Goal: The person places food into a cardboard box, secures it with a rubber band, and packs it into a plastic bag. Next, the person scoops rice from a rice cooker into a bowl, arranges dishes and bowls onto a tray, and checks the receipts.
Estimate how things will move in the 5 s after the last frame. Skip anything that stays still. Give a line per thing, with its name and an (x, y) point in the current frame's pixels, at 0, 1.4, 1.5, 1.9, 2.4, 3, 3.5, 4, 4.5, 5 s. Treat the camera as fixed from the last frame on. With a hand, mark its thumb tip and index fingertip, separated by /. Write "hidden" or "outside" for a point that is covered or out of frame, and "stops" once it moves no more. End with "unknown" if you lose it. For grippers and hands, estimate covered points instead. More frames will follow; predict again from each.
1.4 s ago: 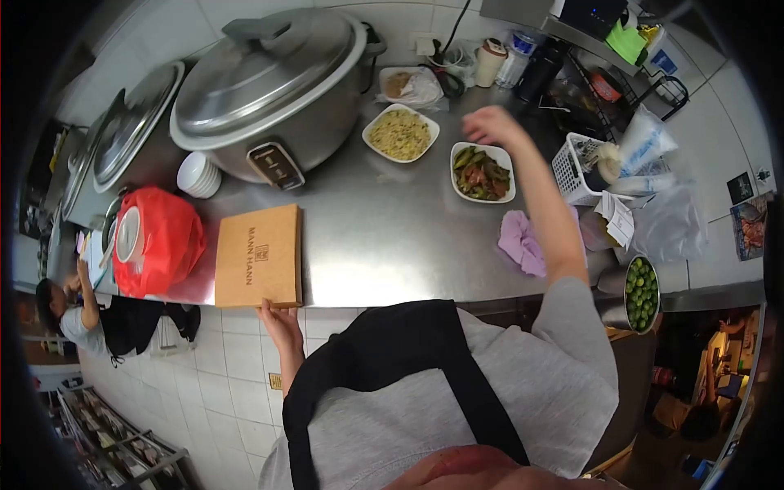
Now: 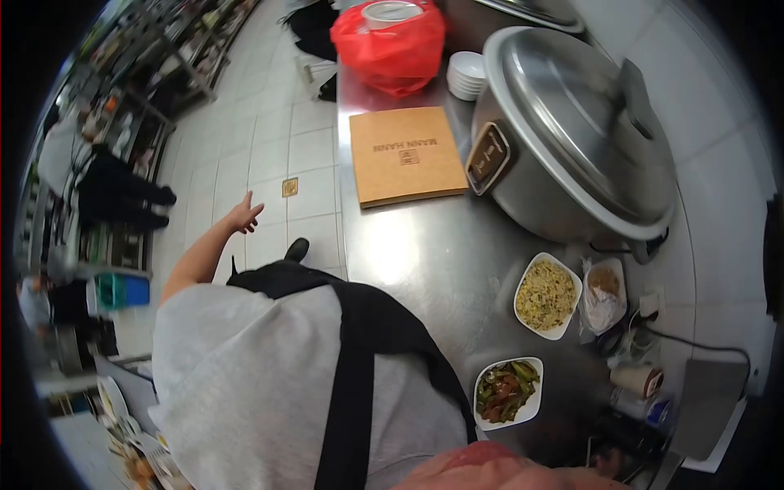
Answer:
brown cardboard box: (407, 156) (407, 156) (407, 156) (407, 156) (402, 153) (409, 160) (412, 163) (412, 165) (379, 157) (347, 8)
green rubber band: hidden hidden hidden hidden (340, 142) (372, 148) (406, 140) (409, 147) (367, 138) outside
red plastic bag: (390, 49) (390, 49) (390, 49) (390, 49) (390, 49) (390, 49) (390, 49) (390, 49) (390, 49) (370, 40)
left hand: (263, 205)/(248, 191) (339, 244)/(344, 244) (331, 230)/(339, 235) (315, 127)/(316, 136) (347, 106)/(354, 118) (383, 105)/(384, 126) (408, 111)/(404, 129) (425, 116)/(427, 124) (359, 123)/(380, 124) (343, 0)/(341, 1)
right hand: (615, 452)/(621, 453) (454, 302)/(460, 291) (368, 249)/(367, 242) (289, 171)/(290, 172) (345, 198)/(346, 200) (407, 205)/(401, 207) (448, 194)/(440, 193) (435, 205)/(432, 206) (398, 196)/(422, 194) (369, 12)/(373, 14)

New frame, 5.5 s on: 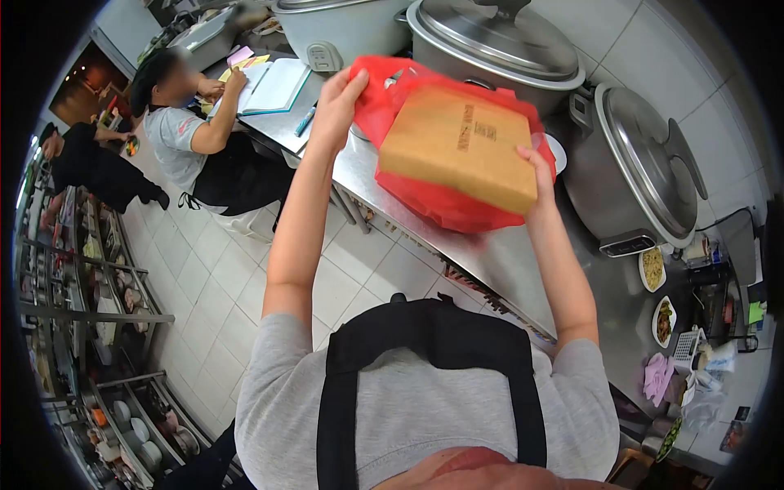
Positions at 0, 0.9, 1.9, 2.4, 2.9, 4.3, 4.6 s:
brown cardboard box: (461, 145) outside stops
green rubber band: (468, 127) (523, 145) hidden hidden hidden hidden hidden
red plastic bag: (443, 153) (468, 151) (520, 171) (550, 185) (549, 169) hidden hidden
left hand: (364, 73)/(376, 71) (470, 174)/(482, 146) unknown
right hand: (519, 148)/(503, 138) (593, 217)/(604, 205) unknown

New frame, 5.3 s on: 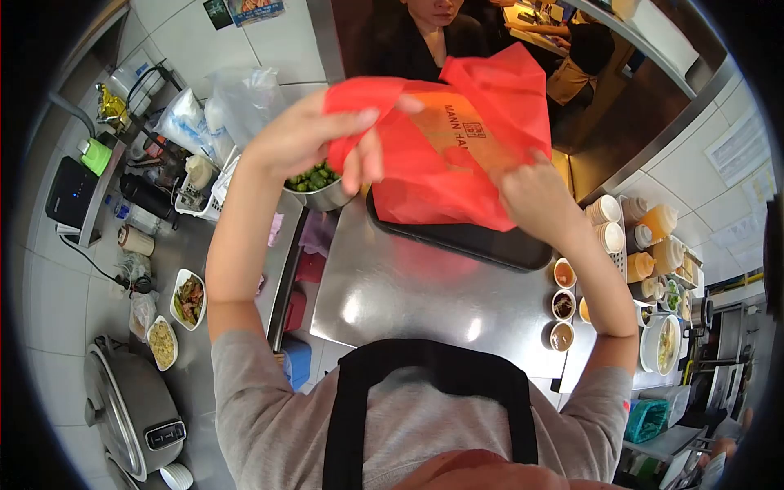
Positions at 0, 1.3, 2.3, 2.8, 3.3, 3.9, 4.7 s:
red plastic bag: (451, 147) (466, 162) (460, 156) (461, 154) (470, 173) (465, 194) (465, 194)
white paper receipt: hidden hidden hidden hidden (503, 253) (420, 301) (401, 305)
left hand: (376, 106)/(410, 108) (441, 225)/(421, 222) (441, 222)/(418, 223) (442, 219)/(420, 220) (419, 240)/(415, 210) (375, 298)/(372, 283) (391, 321)/(389, 307)
right hand: (513, 185)/(506, 176) (511, 208)/(493, 196) (491, 195)/(480, 180) (500, 200)/(485, 185) (512, 286)/(512, 277) (449, 317)/(445, 309) (425, 329)/(414, 316)

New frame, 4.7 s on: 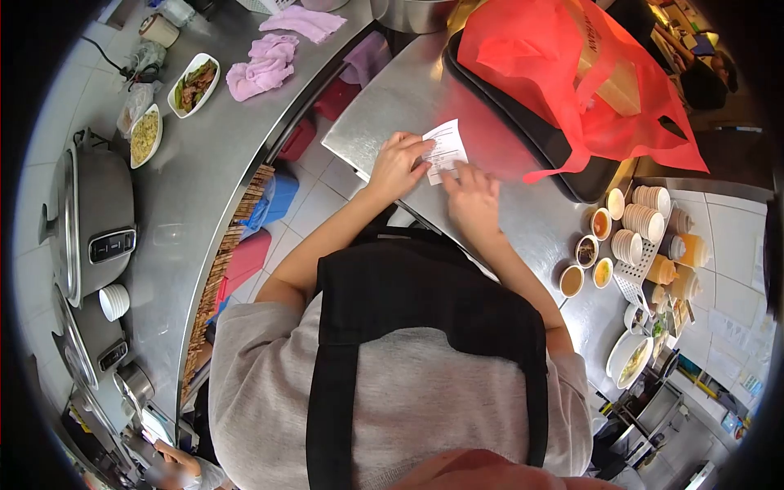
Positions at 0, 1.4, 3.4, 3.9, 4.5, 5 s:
red plastic bag: (570, 81) (586, 47) hidden (579, 42) stops
white paper receipt: (445, 151) (585, 34) hidden hidden hidden hidden
right hand: (459, 190)/(453, 170) (602, 42)/(602, 31) unknown

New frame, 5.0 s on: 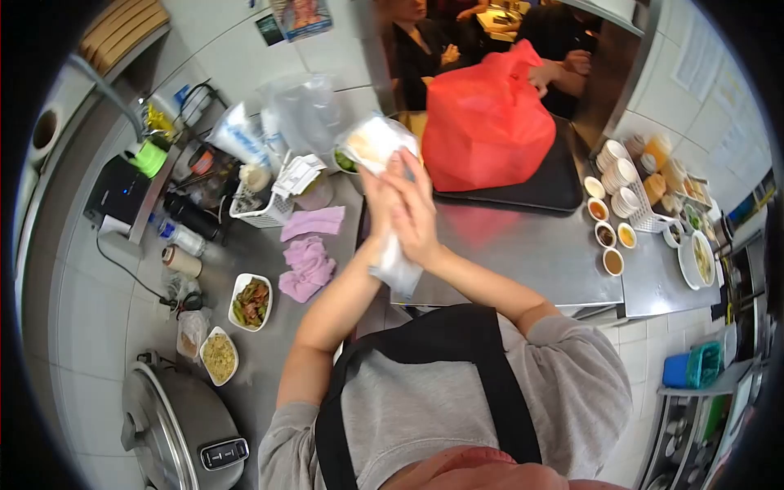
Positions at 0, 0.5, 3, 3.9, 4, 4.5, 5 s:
clear bag of napkins and cutlery: (377, 145) (594, 56) hidden hidden hidden hidden hidden
small wrapped cutlery packet: (397, 265) (540, 228) hidden hidden hidden hidden hidden
left hand: (394, 153)/(378, 140) (581, 76)/(570, 51) unknown
right hand: (389, 209)/(386, 173) (550, 183)/(546, 187) (158, 254)/(156, 248) (468, 253)/(460, 238) (431, 251)/(421, 238) (267, 276)/(270, 275) (274, 292)/(270, 290)

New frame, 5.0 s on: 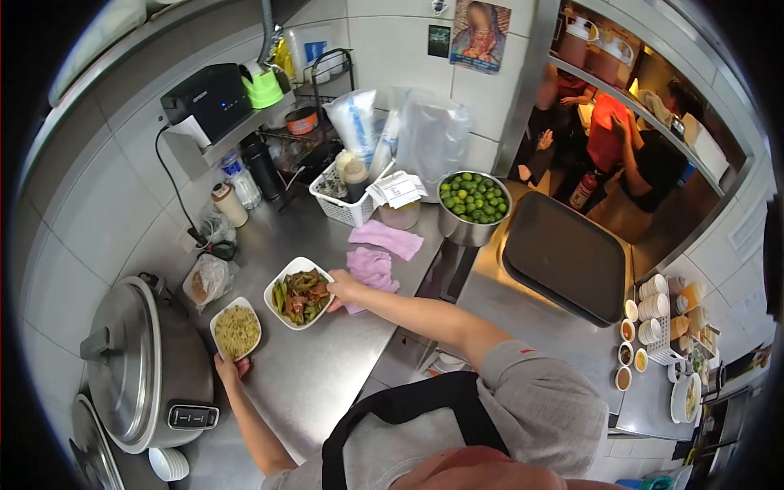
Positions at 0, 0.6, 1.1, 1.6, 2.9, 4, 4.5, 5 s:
white dish of fried rice: (235, 330) (437, 317) (555, 249) (556, 252) hidden hidden hidden hidden
white dish of stir-fried meat and greens: (300, 294) (573, 272) (595, 274) (593, 276) hidden hidden hidden hidden
small white bowl: (162, 464) (162, 464) (162, 464) (162, 464) outside outside outside outside
steel rice cooker lid: (120, 361) (120, 361) (120, 361) (120, 361) (78, 423) (89, 446) stops
white rice paddle: hidden hidden hidden hidden hidden outside hidden (86, 398)
left hand: (224, 350)/(226, 349) (407, 330)/(400, 313) (537, 255)/(534, 248) (363, 365)/(362, 356) outside outside outside outside
right hand: (329, 289)/(324, 284) (591, 290)/(586, 281) (609, 289)/(603, 287) (608, 264)/(617, 256) unknown

